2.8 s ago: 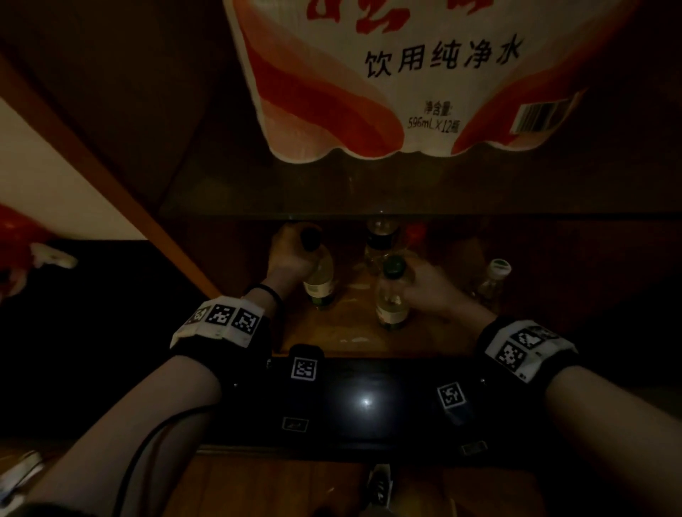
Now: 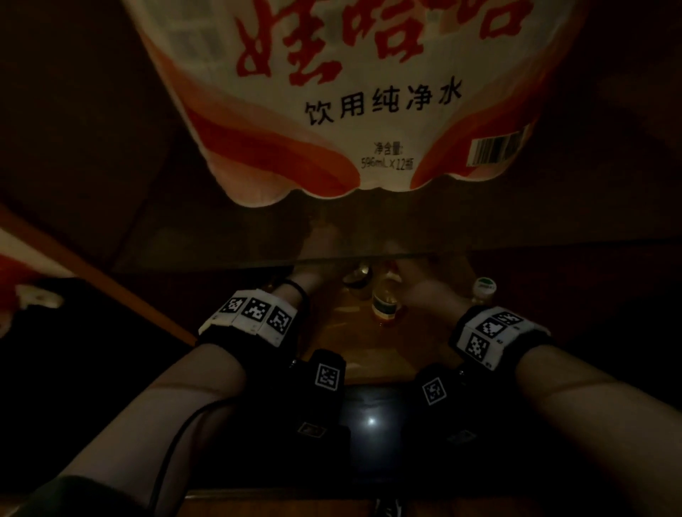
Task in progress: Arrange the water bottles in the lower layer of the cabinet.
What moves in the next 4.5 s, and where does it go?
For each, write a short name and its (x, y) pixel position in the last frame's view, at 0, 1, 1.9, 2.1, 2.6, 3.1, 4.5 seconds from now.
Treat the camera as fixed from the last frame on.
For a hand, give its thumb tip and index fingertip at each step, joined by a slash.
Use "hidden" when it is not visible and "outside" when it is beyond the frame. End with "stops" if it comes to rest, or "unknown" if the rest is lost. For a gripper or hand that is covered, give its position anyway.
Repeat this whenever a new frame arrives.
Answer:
red-capped water bottle: (388, 293) (304, 281) (308, 291) (309, 287) stops
blue-capped water bottle: (357, 271) (294, 336) (297, 347) (299, 346) stops
small white-capped bottle: (480, 297) (480, 297) (480, 297) (480, 297) (480, 297) (480, 297) (346, 341)
left hand: (349, 270)/(349, 274) (301, 315)/(299, 291) (300, 329)/(302, 304) (302, 323)/(301, 300) (312, 323)/(304, 296) (351, 316)/(347, 296) (291, 337)/(300, 293)
right hand: (384, 282)/(385, 246) (293, 294)/(289, 264) (294, 302)/(291, 274) (297, 298)/(295, 272) (301, 302)/(301, 266) (445, 265)/(432, 242) (342, 323)/(346, 308)

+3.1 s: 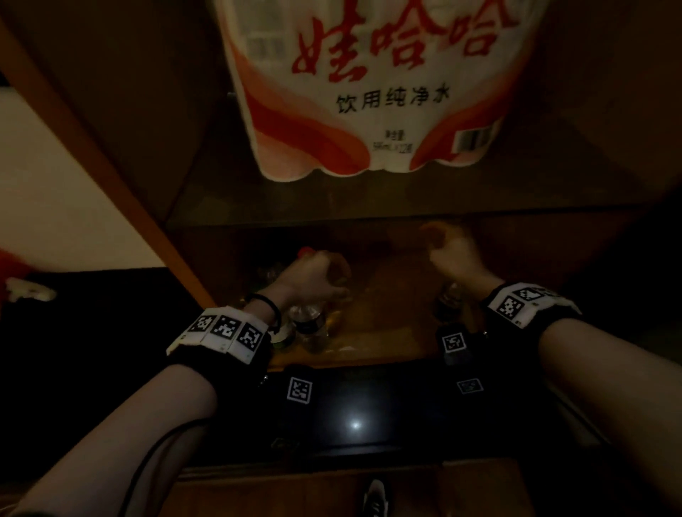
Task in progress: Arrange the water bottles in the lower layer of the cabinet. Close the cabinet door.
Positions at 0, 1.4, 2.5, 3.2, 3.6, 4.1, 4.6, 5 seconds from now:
green-capped water bottle: (280, 328) (278, 331) hidden hidden (272, 311) stops
small white-capped bottle: (449, 298) (344, 318) (340, 309) stops
left hand: (351, 291)/(347, 276) (297, 310)/(304, 273) (310, 303)/(303, 266) (317, 303)/(304, 267) (285, 343)/(291, 315) outside outside unknown
right hand: (431, 250)/(419, 231) (341, 302)/(343, 290) (338, 298)/(336, 287) (334, 307)/(342, 284) (343, 380)/(348, 362) outside outside outside

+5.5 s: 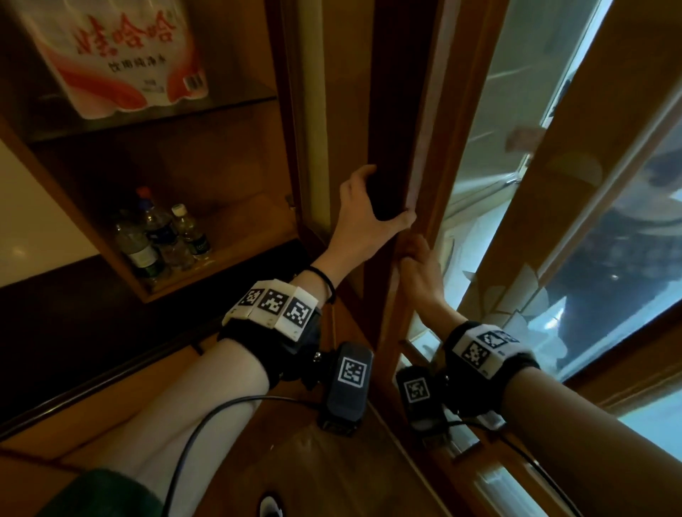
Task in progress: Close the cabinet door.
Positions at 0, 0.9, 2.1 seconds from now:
wood-framed glass cabinet door: (357, 149) (230, 143) (213, 126)
left hand: (414, 213)/(374, 170) (122, 231)/(109, 215) (57, 163)/(20, 154)
right hand: (406, 264)/(396, 243) (143, 232)/(186, 215) (90, 179)/(122, 186)

